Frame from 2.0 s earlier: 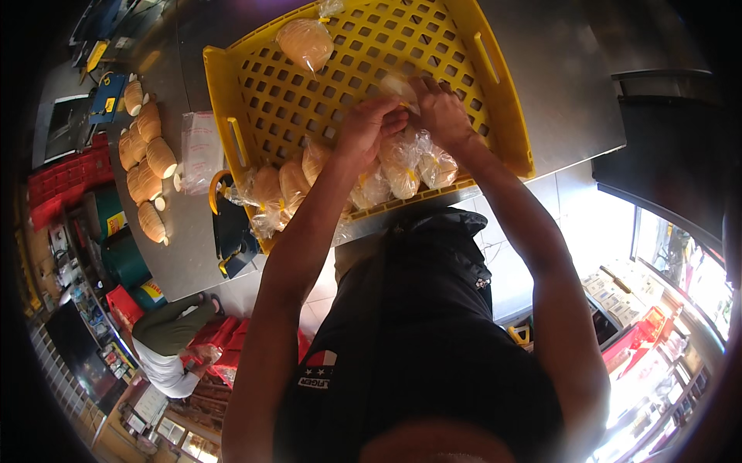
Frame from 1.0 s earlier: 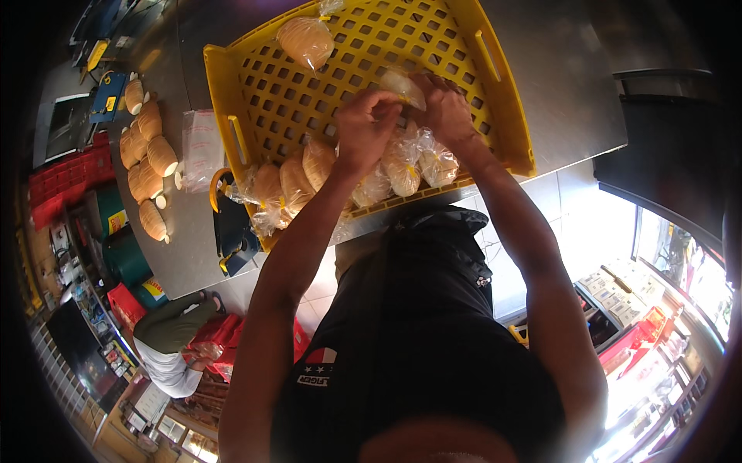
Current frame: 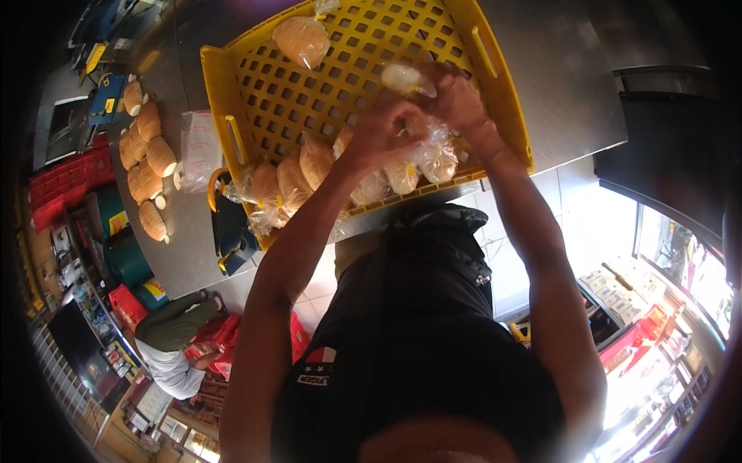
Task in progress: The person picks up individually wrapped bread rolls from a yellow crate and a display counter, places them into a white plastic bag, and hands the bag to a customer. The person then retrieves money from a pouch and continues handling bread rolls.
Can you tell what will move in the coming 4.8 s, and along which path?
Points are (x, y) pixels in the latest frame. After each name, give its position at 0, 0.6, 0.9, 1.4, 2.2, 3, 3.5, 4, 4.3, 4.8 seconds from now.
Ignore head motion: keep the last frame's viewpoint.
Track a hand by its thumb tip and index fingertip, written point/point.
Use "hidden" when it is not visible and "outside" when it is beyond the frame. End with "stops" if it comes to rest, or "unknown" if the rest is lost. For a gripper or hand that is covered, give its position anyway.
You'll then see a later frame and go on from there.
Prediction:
bagged bread roll: (408, 81) (464, 137) (460, 131) (463, 141) stops
bagged bread roll: (301, 41) (301, 41) (303, 34) (350, 36) (500, 143) (464, 148) stops
clear plastic bag: hidden hidden hidden hidden hidden hidden (205, 162) (178, 189) (163, 254) (205, 284)
left hand: (422, 141)/(418, 116) (428, 130)/(427, 113) (343, 51)/(311, 25) (357, 41)/(343, 18) (493, 97)/(485, 100) (302, 360)/(305, 342) outside (160, 287)/(139, 280) (163, 248)/(157, 241) (157, 287)/(158, 284)
right hand: (416, 98)/(420, 68) (472, 140)/(465, 111) (461, 143)/(468, 107) (482, 101)/(497, 74) (491, 150)/(509, 126) (285, 236)/(273, 225) (212, 169)/(211, 160) (187, 203)/(188, 197) (154, 259)/(149, 244) (251, 293)/(259, 290)

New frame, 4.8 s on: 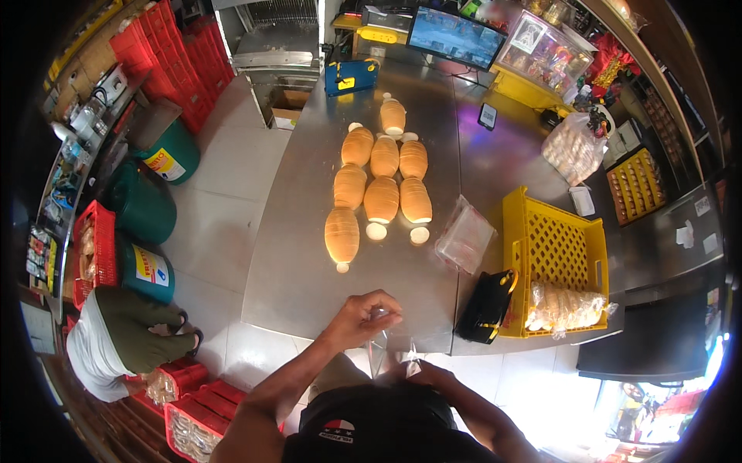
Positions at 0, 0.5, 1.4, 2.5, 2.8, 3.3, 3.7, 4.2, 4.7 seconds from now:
clear plastic bag: (392, 345) (376, 342) (440, 311) (363, 310) (368, 307) (378, 284) (374, 253) (350, 252) (354, 257)
left hand: (395, 315)/(394, 313) (380, 308)/(375, 306) (427, 296)/(428, 300) (344, 292)/(342, 292) (352, 282)/(350, 279) (347, 271)/(346, 272) (344, 266)/(346, 269) (337, 274)/(337, 275) (318, 241)/(321, 247)
right hand: (396, 376)/(396, 376) (430, 412)/(432, 412) (453, 302)/(449, 306) (345, 268)/(346, 267) (347, 266)/(350, 266) (376, 253)/(378, 248) (343, 225)/(346, 219) (344, 230)/(345, 221) (367, 238)/(357, 240)

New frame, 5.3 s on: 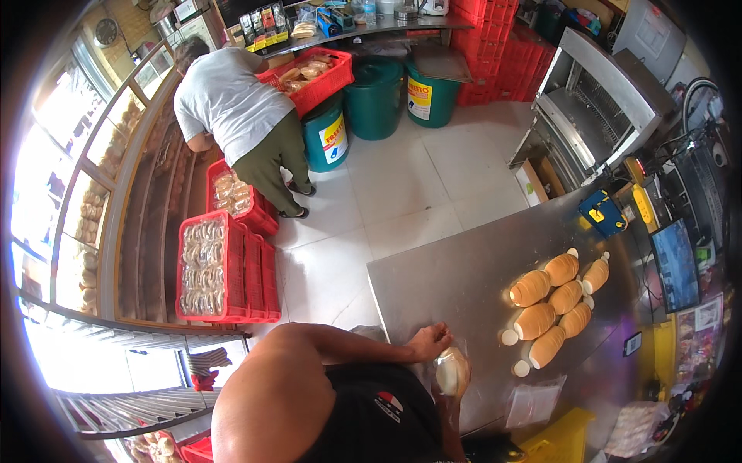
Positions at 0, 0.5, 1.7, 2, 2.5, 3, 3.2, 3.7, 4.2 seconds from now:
clear plastic bag: (451, 373) (467, 381) (445, 406) (442, 462) (460, 462) outside (459, 462) (447, 453) (457, 443)
sliced bread roll: (451, 373) (465, 388) (438, 420) outside outside outside outside (441, 457) (470, 432)
left hand: (452, 335)/(445, 336) (495, 311)/(501, 316) (438, 411)/(441, 408) outside/(442, 460) (489, 431)/(494, 449) (488, 441)/outside (492, 433)/(489, 453) outside outside/(448, 459)
right hand: (454, 372)/(455, 357) (474, 361)/(460, 353) (465, 402)/(474, 403) (450, 462)/(478, 457) outside outside outside outside outside

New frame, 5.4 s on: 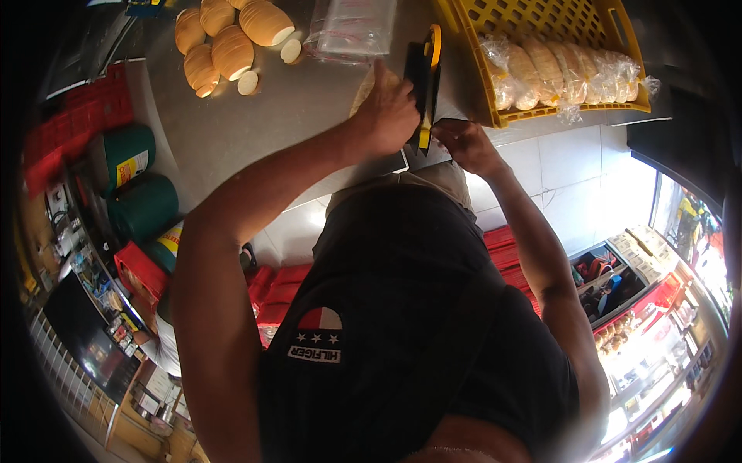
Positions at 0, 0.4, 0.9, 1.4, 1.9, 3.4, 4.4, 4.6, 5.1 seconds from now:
clear plastic bag: (371, 95) (381, 100) (430, 74) (485, 26) (472, 9) stops
sliced bread roll: (369, 93) (379, 98) (418, 78) (488, 31) (472, 11) stops
clear plastic bag: hidden hidden hidden (355, 15) (351, 16) (225, 98) (257, 118) (246, 116) (258, 151)
left hand: (396, 128)/(404, 115) (403, 137)/(417, 110) (423, 124)/(409, 36) (351, 63)/(355, 45) (351, 50)/(348, 47) (174, 135)/(177, 132) (224, 122)/(224, 110) (231, 118)/(235, 110) (216, 137)/(227, 139)
right hand: (434, 132)/(433, 136) (434, 130)/(434, 133) (457, 86)/(453, 49) (475, 17)/outside (438, 13)/outside (409, 28)/(413, 23) (241, 107)/(249, 102) (238, 104)/(246, 104) (251, 80)/(252, 89)

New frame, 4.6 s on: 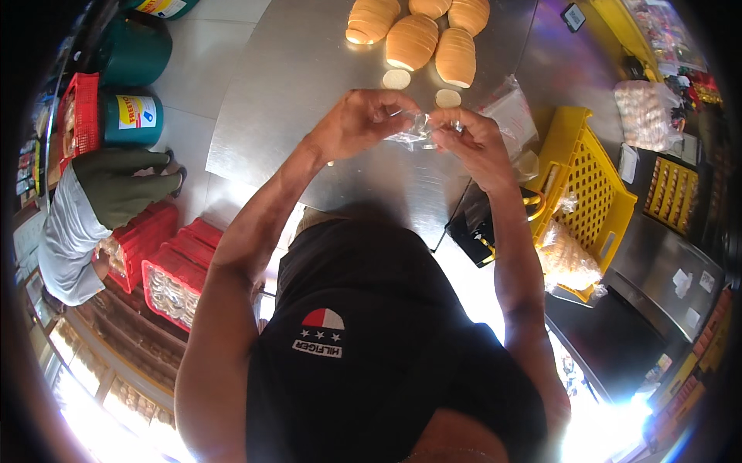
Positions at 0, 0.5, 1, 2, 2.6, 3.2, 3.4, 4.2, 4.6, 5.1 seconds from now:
clear plastic bag: (415, 132) (400, 172) (442, 129) (440, 114) (429, 81) (409, 113) (411, 104) (419, 146) (421, 157) (422, 204)
sliced bread roll: (412, 42) (412, 42) (412, 42) (412, 42) (412, 42) (395, 62) (409, 67) (420, 124) (414, 145) (413, 192)
left hand: (411, 123)/(413, 118) (397, 129)/(400, 141) (400, 114)/(398, 110) (400, 82)/(400, 84) (390, 82)/(391, 85) (361, 77)/(362, 76) (373, 71)/(374, 70) (402, 89)/(403, 98) (388, 118)/(397, 123) (362, 153)/(361, 163)
right hand: (434, 125)/(431, 129) (443, 111)/(434, 115) (407, 94)/(407, 81) (446, 78)/(451, 74) (417, 40)/(425, 37) (423, 57)/(428, 59) (445, 69)/(444, 68) (447, 128)/(427, 116) (432, 148)/(417, 139) (412, 176)/(393, 158)

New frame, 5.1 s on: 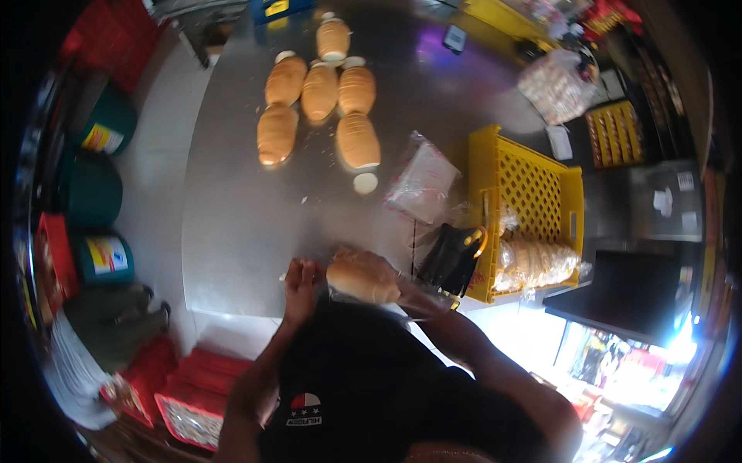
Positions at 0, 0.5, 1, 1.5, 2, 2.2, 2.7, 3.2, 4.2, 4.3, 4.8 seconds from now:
clear plastic bag: (377, 285) (375, 330) (472, 377) (514, 396) (517, 399) (509, 378) (470, 386) (420, 350) (475, 208) (530, 206) hidden
sliced bread roll: (363, 279) (389, 348) (478, 400) (511, 418) (533, 417) (528, 396) (494, 402) (438, 364) (475, 222) (529, 211) hidden
left hand: (308, 262)/(312, 270) (386, 252)/(384, 252) (488, 332)/(476, 331) (515, 384)/(520, 367) (535, 371)/(532, 380) (521, 344)/(525, 357) (496, 360)/(488, 381) (439, 363)/(435, 343) (486, 222)/(476, 193) (538, 213)/(533, 189) (575, 202)/(576, 188)
right hand: (358, 265)/(337, 255) (370, 306)/(354, 307) (525, 373)/(513, 373) (525, 408)/(529, 398) (500, 409)/(548, 380) (498, 402)/(516, 370) (488, 374)/(485, 362) (459, 346)/(458, 339) (474, 345)/(474, 334) (482, 351)/(482, 342) (509, 379)/(509, 376)

